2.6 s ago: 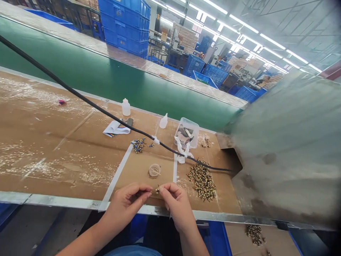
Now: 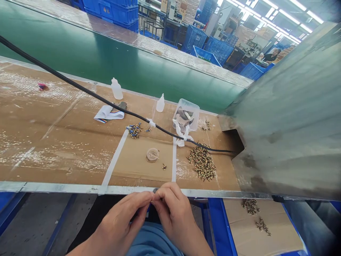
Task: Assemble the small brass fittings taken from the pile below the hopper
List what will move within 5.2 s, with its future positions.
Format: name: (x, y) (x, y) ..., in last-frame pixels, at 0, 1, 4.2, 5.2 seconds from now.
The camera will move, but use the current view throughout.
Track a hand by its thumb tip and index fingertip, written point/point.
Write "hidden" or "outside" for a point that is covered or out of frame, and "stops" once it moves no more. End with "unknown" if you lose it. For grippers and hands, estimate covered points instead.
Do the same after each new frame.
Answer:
left hand: (145, 209)/(150, 198) (148, 205)/(153, 189) unknown

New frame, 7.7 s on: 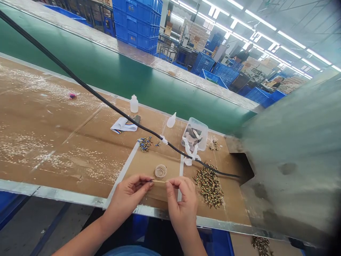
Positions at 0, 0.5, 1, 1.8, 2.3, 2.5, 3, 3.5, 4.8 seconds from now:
small brass fitting: hidden hidden hidden hidden (171, 185) (169, 187) (166, 190) (162, 193) (162, 199)
small blue-grey cap: (152, 181) (153, 182) (152, 183) (154, 182) (154, 183) (154, 184) (158, 192) (159, 194) (160, 199)
thin wooden toothpick: (160, 182) (160, 183) (158, 185) (163, 173) stops
left hand: (153, 184)/(152, 180) (153, 185)/(153, 182) (152, 185)/(154, 182) (153, 186)/(153, 183) (153, 188)/(154, 184) (154, 188)/(154, 184) (157, 195)/(159, 193) (155, 195)/(160, 195) (155, 200)/(160, 200)
right hand: (170, 185)/(168, 187) (170, 186)/(168, 189) (167, 189)/(165, 191) (172, 178)/(171, 173) (176, 187)/(173, 187) (173, 188)/(168, 186) (170, 192)/(169, 191) (164, 194)/(163, 195) (164, 201)/(163, 204)

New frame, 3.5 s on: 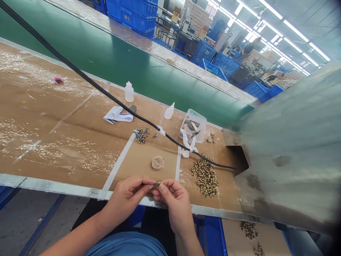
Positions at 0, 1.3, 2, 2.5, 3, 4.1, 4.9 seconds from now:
left hand: (152, 186)/(156, 186) (151, 191)/(157, 191) (151, 191)/(156, 192) (153, 189)/(157, 188) (151, 191)/(156, 191) stops
right hand: (161, 185)/(160, 187) (161, 192)/(159, 195) stops

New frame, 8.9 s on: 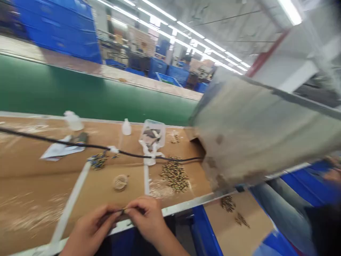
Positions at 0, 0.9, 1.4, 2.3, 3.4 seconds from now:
left hand: (120, 217)/(120, 216) (118, 216)/(121, 219) (118, 214)/(121, 217) (120, 212)/(121, 215) (122, 210)/(122, 229)

